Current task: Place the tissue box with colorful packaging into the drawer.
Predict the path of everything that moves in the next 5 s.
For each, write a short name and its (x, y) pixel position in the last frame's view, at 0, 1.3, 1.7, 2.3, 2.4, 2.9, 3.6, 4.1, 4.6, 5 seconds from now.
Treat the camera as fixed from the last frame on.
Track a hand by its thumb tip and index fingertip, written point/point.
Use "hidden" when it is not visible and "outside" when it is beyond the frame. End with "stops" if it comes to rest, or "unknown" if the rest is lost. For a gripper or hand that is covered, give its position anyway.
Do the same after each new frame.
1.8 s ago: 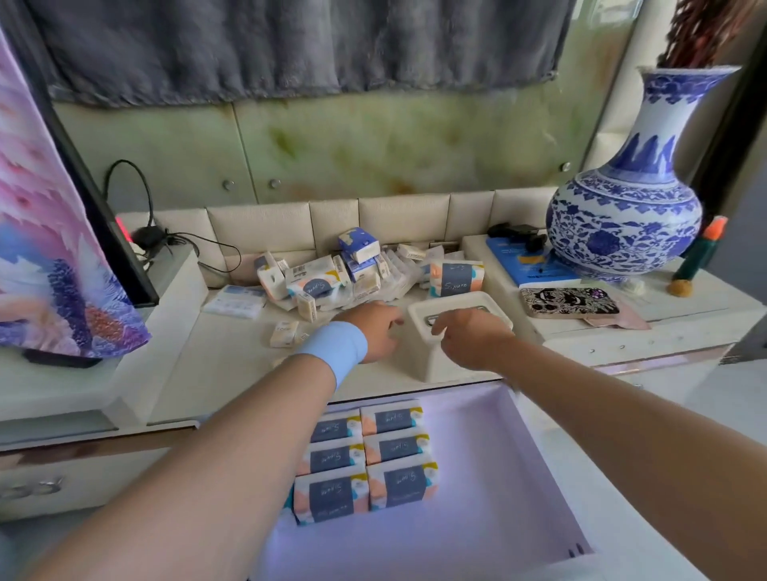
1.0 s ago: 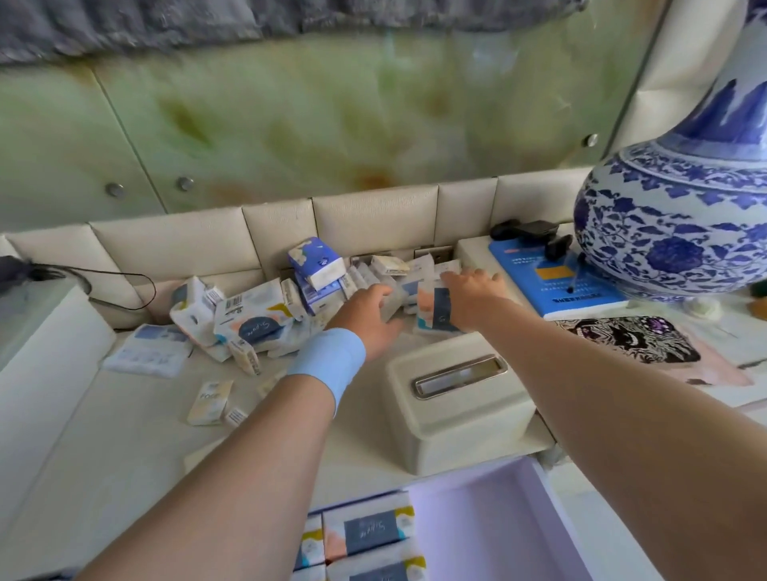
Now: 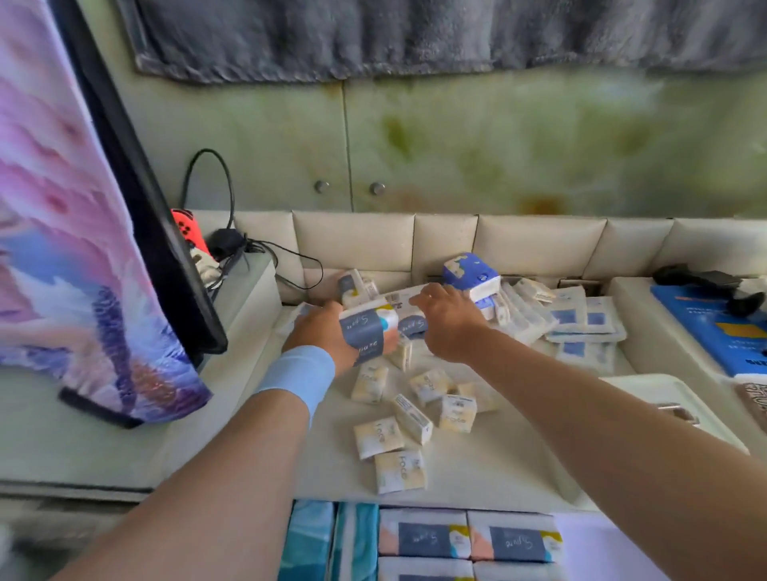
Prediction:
colorful tissue pack: (363, 332) (415, 423) (532, 578) outside outside outside outside outside outside outside
colorful tissue pack: (407, 314) (516, 443) outside (603, 578) (598, 571) (602, 559) (608, 543) stops
left hand: (356, 347)/(343, 320) (393, 441)/(395, 392) outside/(498, 514) outside/(509, 549) outside/(510, 548) outside/(607, 562) outside/(555, 559) outside/(550, 562) (461, 432)/(462, 418) (359, 333)/(352, 307)
right hand: (427, 329)/(413, 296) (527, 434)/(531, 416) outside outside/(630, 552) outside/(634, 545) outside/(636, 548) outside/(666, 578) outside/(649, 548) (522, 483)/(509, 455) (404, 342)/(407, 307)

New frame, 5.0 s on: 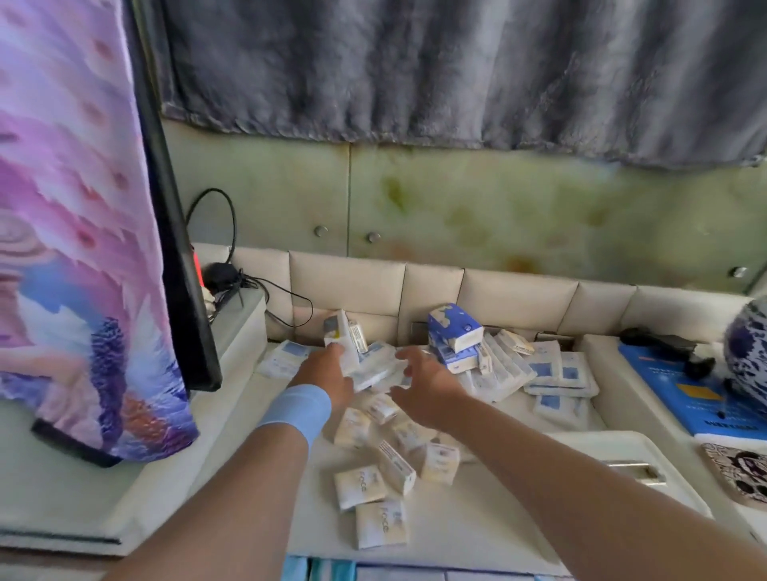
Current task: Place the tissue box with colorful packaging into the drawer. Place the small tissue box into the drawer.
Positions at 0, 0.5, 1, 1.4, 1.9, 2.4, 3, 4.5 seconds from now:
colorful tissue pack: (342, 335) (336, 337) (354, 358) (417, 437) outside outside outside hidden
left hand: (347, 374)/(342, 348) (325, 329)/(328, 339) (338, 366)/(331, 312) (403, 452)/(401, 400) outside outside outside outside/(445, 559)
right hand: (392, 386)/(396, 352) (321, 352)/(350, 317) (360, 369)/(368, 337) (433, 464)/(429, 403) outside outside outside outside/(474, 551)

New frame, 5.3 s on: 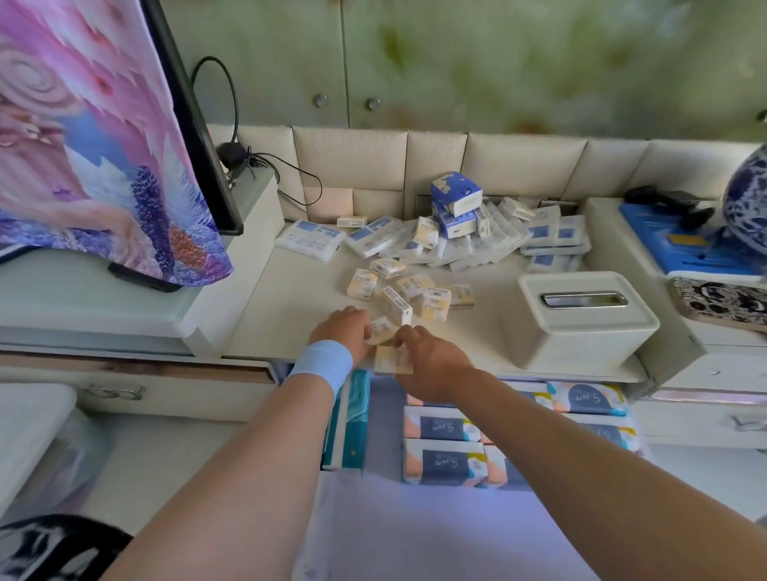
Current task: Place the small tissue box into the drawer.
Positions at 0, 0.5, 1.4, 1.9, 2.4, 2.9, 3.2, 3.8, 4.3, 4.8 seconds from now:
small cream tissue packet: (391, 358) (377, 463) hidden hidden hidden hidden (384, 416) stops
small cream tissue packet: (379, 329) (359, 415) (354, 414) (379, 455) (375, 452) (384, 453) stops
small cream tissue packet: (397, 305) (397, 305) (397, 305) (397, 305) (397, 305) (397, 305) (397, 305) (394, 309) (385, 346) (344, 376)
small cream tissue packet: (435, 304) (435, 304) (435, 304) (435, 304) (435, 304) (435, 304) (435, 304) (439, 305) (429, 349) (377, 470)
left hand: (370, 340)/(366, 334) (356, 429)/(354, 410) (345, 426)/(351, 393) (369, 478)/(376, 425) (344, 469)/(365, 429) (353, 446)/(367, 393) (369, 351)/(381, 326) (383, 324)/(395, 315) (386, 348)/(380, 331) (331, 366)/(325, 366)
right hand: (399, 371)/(397, 343) (389, 481)/(376, 446) (380, 417)/(379, 396) (374, 474)/(383, 445) (390, 459)/(391, 436) (386, 421)/(382, 412) (435, 347)/(427, 317) (443, 306)/(444, 289) (436, 366)/(434, 334) (381, 488)/(383, 449)

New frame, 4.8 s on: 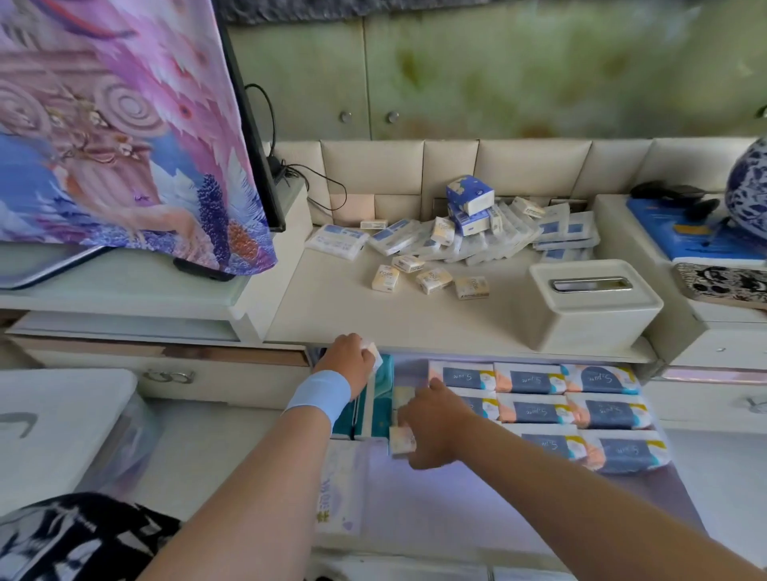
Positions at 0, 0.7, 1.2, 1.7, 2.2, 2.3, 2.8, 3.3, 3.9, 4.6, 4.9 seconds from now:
small cream tissue packet: (372, 356) (375, 387) (404, 408) (401, 397) (409, 398) (409, 398) (409, 398) (409, 398) (409, 398) hidden hidden
small cream tissue packet: (403, 440) (404, 385) hidden hidden hidden (410, 379) (410, 379) (410, 379) (410, 379) hidden hidden
small cream tissue packet: (385, 278) (385, 278) (385, 278) (385, 278) (385, 278) (385, 278) hidden hidden (390, 309) (418, 418) (415, 422)
small cream tissue packet: (434, 279) (434, 279) (434, 279) (434, 279) (434, 279) (434, 279) (434, 279) (434, 284) (438, 308) (448, 326) (435, 356)
small cream tissue packet: (407, 262) (407, 262) (407, 262) (407, 262) (407, 262) (407, 262) (407, 262) (415, 264) (415, 280) stops
left hand: (360, 346)/(354, 348) (355, 376)/(373, 369) (392, 405)/(394, 379) (384, 415)/(391, 385) (384, 364)/(392, 356) (384, 341)/(394, 333) (401, 290)/(407, 262) (411, 284)/(413, 275) (387, 322)/(388, 294) (404, 428)/(411, 415) (399, 421)/(405, 421)
right hand: (407, 452)/(408, 421) (397, 419)/(407, 402) (401, 416)/(402, 387) (411, 400)/(408, 379) (421, 376)/(418, 377) (431, 353)/(425, 350) (461, 310)/(445, 265) (444, 300)/(437, 279) (441, 316)/(440, 293) (450, 334)/(451, 308) (434, 372)/(436, 346)

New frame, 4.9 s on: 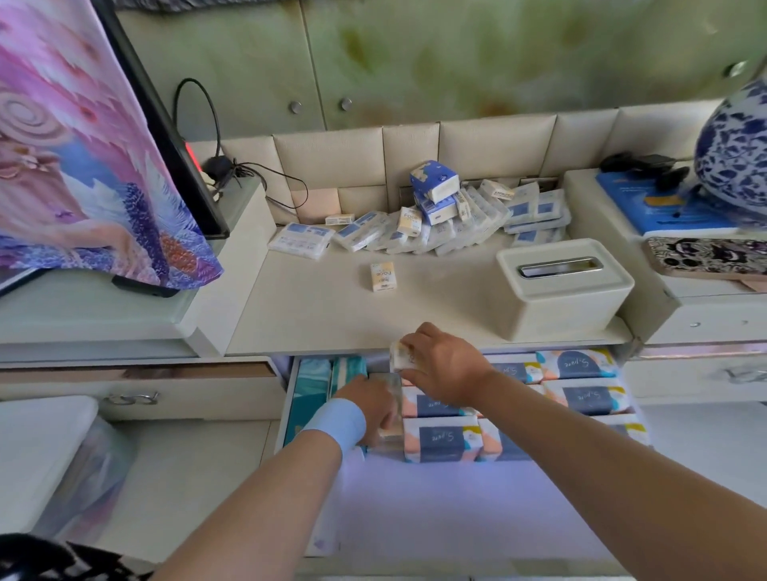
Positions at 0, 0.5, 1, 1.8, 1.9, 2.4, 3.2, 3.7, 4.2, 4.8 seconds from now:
small cream tissue packet: (404, 356) (394, 425) (391, 427) (377, 439) (376, 438) (384, 432) (384, 432) hidden hidden hidden
small cream tissue packet: (410, 222) (410, 222) (410, 222) (410, 222) (410, 222) (410, 222) (410, 222) (394, 246) (377, 271) (382, 279)
left hand: (372, 426)/(378, 426) (363, 416)/(381, 407) (358, 409)/(380, 392) (353, 406)/(366, 377) (352, 406)/(368, 374) (368, 382)/(382, 369) (373, 293)/(379, 272) (333, 236)/(329, 219) (333, 235)/(336, 207) (352, 226)/(337, 212)
right hand: (403, 373)/(405, 344) (393, 438)/(390, 410) (388, 444)/(385, 416) (387, 452)/(387, 406) (393, 438)/(389, 398) (432, 403)/(420, 389) (414, 295)/(401, 277) (396, 242)/(392, 213) (370, 276)/(370, 262) (373, 287)/(369, 267)

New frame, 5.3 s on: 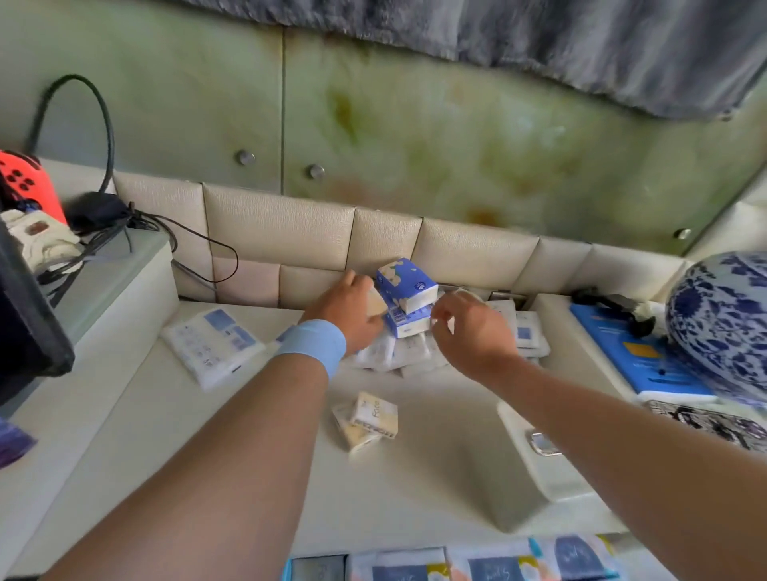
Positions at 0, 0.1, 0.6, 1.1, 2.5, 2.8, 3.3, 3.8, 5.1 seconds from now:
small cream tissue packet: (374, 302) (386, 304) (392, 274) hidden outside outside outside outside outside
small cream tissue packet: (463, 303) (462, 303) (455, 304) (429, 316) outside outside outside outside outside
blue and white tissue pack: (406, 285) (406, 285) (410, 279) (395, 280) (359, 301) stops
left hand: (383, 312)/(369, 290) (391, 313)/(385, 281) (389, 312)/(424, 272) (381, 324)/(407, 282) outside outside outside outside outside
right hand: (442, 321)/(437, 319) (468, 308)/(460, 298) (467, 311)/(448, 296) (426, 325)/(430, 303) outside outside outside outside outside

